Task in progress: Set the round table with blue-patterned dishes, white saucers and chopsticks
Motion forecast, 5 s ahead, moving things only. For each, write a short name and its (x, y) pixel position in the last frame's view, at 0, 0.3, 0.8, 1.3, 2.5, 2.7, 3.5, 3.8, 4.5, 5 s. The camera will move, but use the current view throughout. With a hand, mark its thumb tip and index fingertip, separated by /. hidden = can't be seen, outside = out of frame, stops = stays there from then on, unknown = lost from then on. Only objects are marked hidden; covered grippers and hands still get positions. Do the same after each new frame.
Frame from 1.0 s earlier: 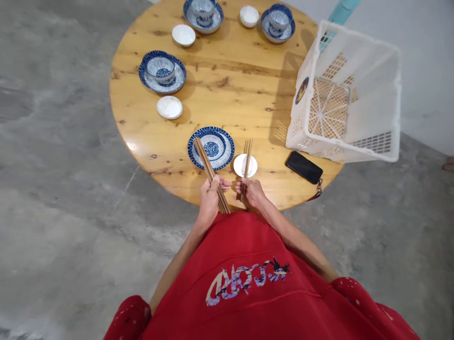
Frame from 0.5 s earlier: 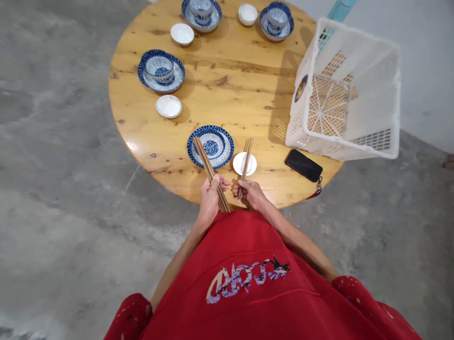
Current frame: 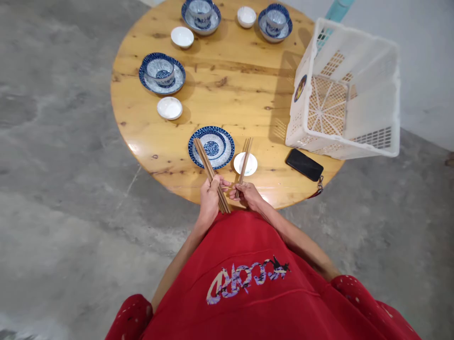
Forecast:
bundle of wooden chopsticks: (213, 176) (212, 176) (213, 176) (214, 174) (213, 175) (218, 176) (240, 212) (233, 229) (144, 257) (17, 284)
pair of wooden chopsticks: hidden hidden hidden hidden hidden hidden hidden hidden (186, 229) (118, 211)
left hand: (219, 175)/(223, 179) (218, 175)/(222, 179) (219, 175)/(223, 179) (220, 174)/(224, 178) (220, 175)/(224, 179) (224, 176)/(228, 181) (245, 209)/(249, 208) (241, 225)/(244, 224) (141, 251)/(156, 242) (21, 274)/(49, 265)
right hand: (235, 185)/(233, 189) (235, 184)/(233, 187) (234, 182)/(235, 186) (237, 180)/(234, 185) (243, 181)/(241, 187) (250, 186)/(248, 189) (252, 233)/(251, 235) (251, 245)/(251, 248) (192, 252)/(195, 249) (118, 233)/(127, 231)

